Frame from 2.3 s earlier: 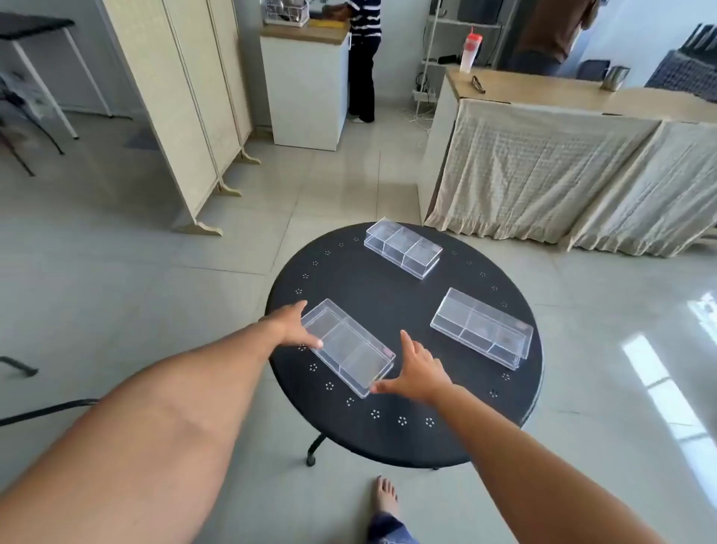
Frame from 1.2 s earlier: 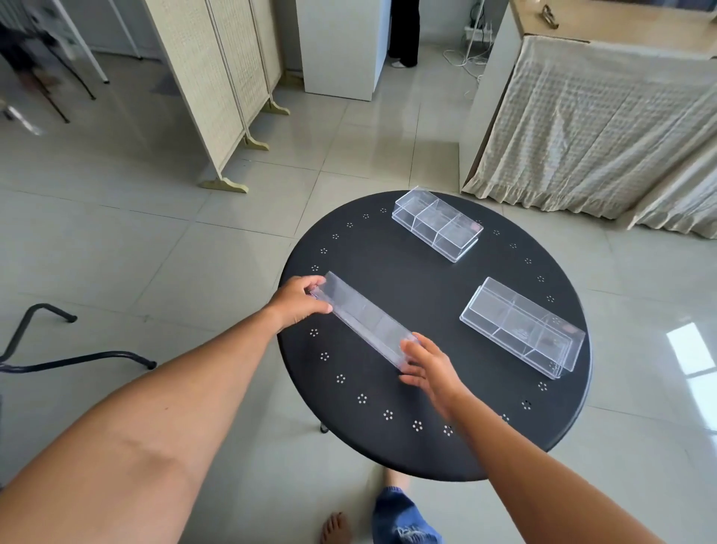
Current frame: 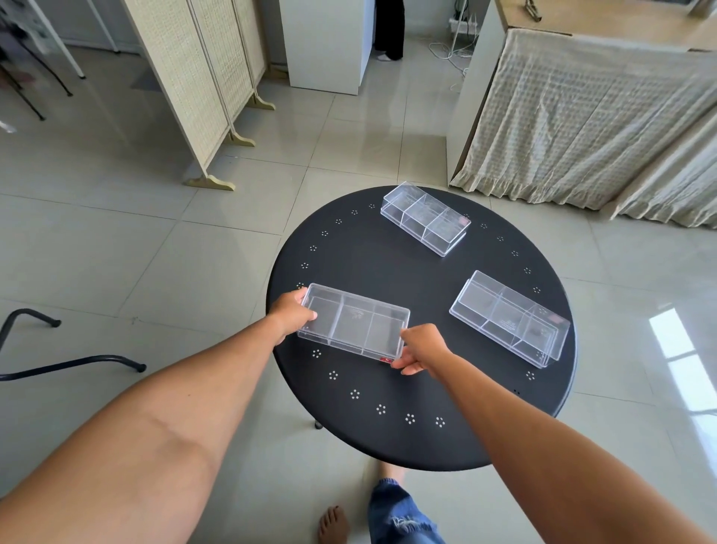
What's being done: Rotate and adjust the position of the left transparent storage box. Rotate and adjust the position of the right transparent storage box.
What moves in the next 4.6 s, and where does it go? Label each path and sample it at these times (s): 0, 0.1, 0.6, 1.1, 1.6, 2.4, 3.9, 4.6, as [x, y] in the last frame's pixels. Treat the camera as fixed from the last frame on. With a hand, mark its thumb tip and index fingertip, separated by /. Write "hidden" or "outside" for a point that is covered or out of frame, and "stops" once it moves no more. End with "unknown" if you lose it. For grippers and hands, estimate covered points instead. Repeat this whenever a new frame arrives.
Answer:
clear plastic divided storage box: [509, 319] [509, 319] [509, 319] [509, 319] [509, 319] [518, 303] [509, 310] [512, 311]
left hand: [312, 317]/[308, 291] [311, 317]/[308, 294] [323, 288]/[330, 273] [437, 309]/[440, 285] [469, 335]/[458, 281] [468, 311]/[463, 279] [472, 299]/[463, 298] [438, 256]/[436, 255]
right hand: [409, 342]/[401, 348] [410, 345]/[398, 348] [432, 333]/[428, 331] [529, 350]/[546, 334] [533, 375]/[577, 334] [555, 316]/[553, 312] [563, 301]/[553, 327] [535, 253]/[528, 257]

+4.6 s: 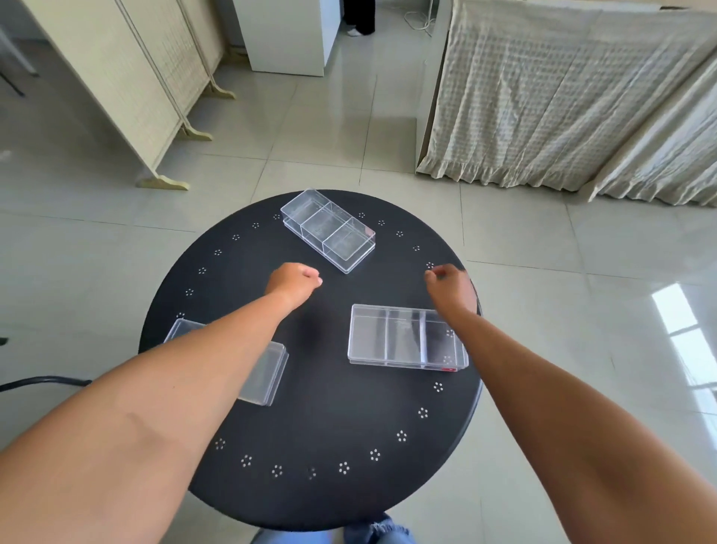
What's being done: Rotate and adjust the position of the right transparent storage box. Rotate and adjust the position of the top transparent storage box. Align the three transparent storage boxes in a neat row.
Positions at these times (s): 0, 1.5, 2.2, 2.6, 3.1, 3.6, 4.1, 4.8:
clear plastic divided storage box: [222, 362] [222, 362] [222, 362] [222, 362] [222, 362] [222, 362] [223, 365] [276, 388]
clear plastic divided storage box: [328, 230] [339, 219] [358, 239] stops
left hand: [319, 281]/[322, 278] [300, 221]/[294, 199] [316, 233]/[321, 222] [318, 232]/[311, 221] [274, 254]/[280, 243] [196, 312]/[198, 294] [176, 349]/[179, 349] [221, 374]/[221, 384]
right hand: [432, 272]/[432, 273] [376, 214]/[377, 230] [401, 244]/[401, 254] [410, 254]/[399, 252] [404, 260]/[392, 257] [327, 321]/[319, 316] [260, 373]/[262, 372] [330, 395]/[324, 401]

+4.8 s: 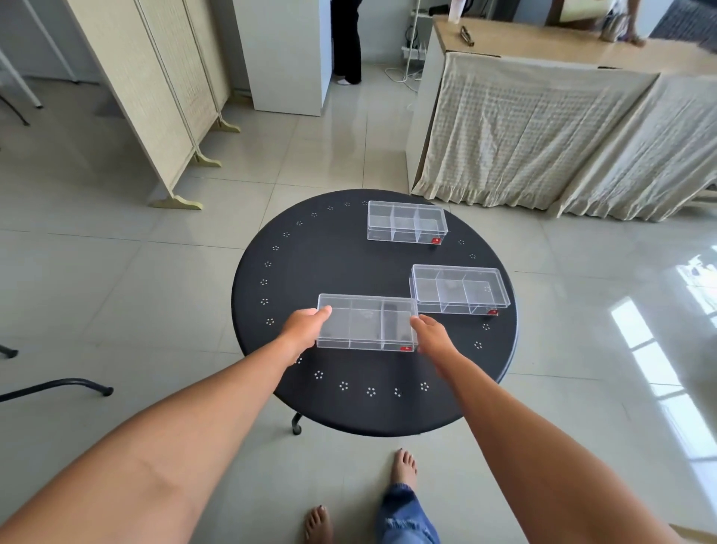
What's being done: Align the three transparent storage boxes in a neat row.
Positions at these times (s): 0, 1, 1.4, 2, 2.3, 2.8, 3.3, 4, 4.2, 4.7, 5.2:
clear plastic divided storage box: [366, 323] [373, 315] [373, 314] [373, 314] [373, 314] [373, 314] [373, 314] [378, 317] [379, 317] [384, 313] [385, 313]
clear plastic divided storage box: [459, 289] [459, 289] [459, 289] [464, 287] [460, 271] [386, 258] [369, 271] [372, 273] [375, 274] [381, 272] [382, 271]
left hand: [329, 307]/[326, 317] [331, 299]/[325, 315] [374, 270]/[373, 265] [431, 265]/[420, 286] [428, 249]/[426, 264] [352, 236]/[344, 247] [333, 243]/[324, 263] [330, 260]/[336, 280] [334, 257]/[339, 275] [342, 249]/[354, 267] [343, 248]/[348, 267]
right hand: [414, 322]/[406, 331] [423, 310]/[418, 314] [497, 296]/[505, 289] [509, 290]/[499, 295] [503, 278]/[492, 281] [429, 251]/[423, 269] [414, 254]/[404, 271] [421, 268]/[412, 288] [422, 268]/[414, 288] [429, 265]/[422, 284] [429, 264]/[421, 284]

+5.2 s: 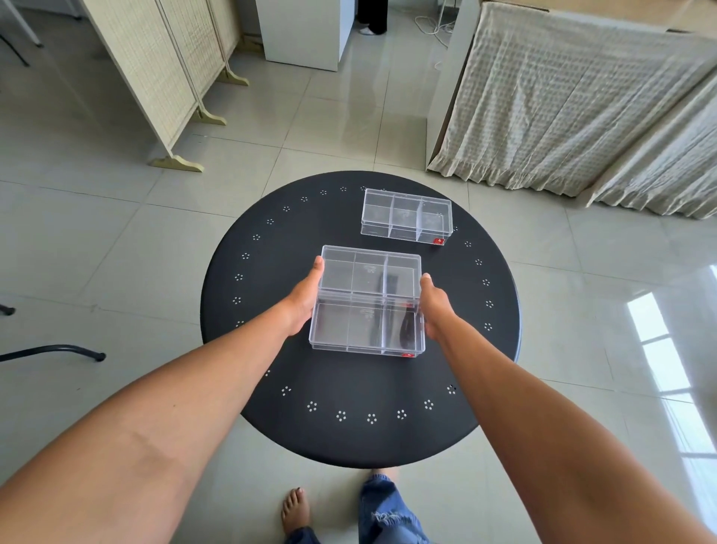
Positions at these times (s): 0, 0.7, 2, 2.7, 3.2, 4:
clear plastic divided storage box: [406, 216] [406, 216] [371, 226] [372, 229] stops
left hand: [321, 255]/[331, 271] [343, 211]/[346, 230] [329, 194]/[325, 218] [332, 201]/[324, 224] [333, 207]/[326, 223] [337, 207]/[328, 222]
right hand: [424, 276]/[414, 294] [456, 247]/[460, 254] [422, 228]/[417, 236] [425, 229]/[422, 241] [426, 232]/[419, 241] [429, 228]/[413, 247]

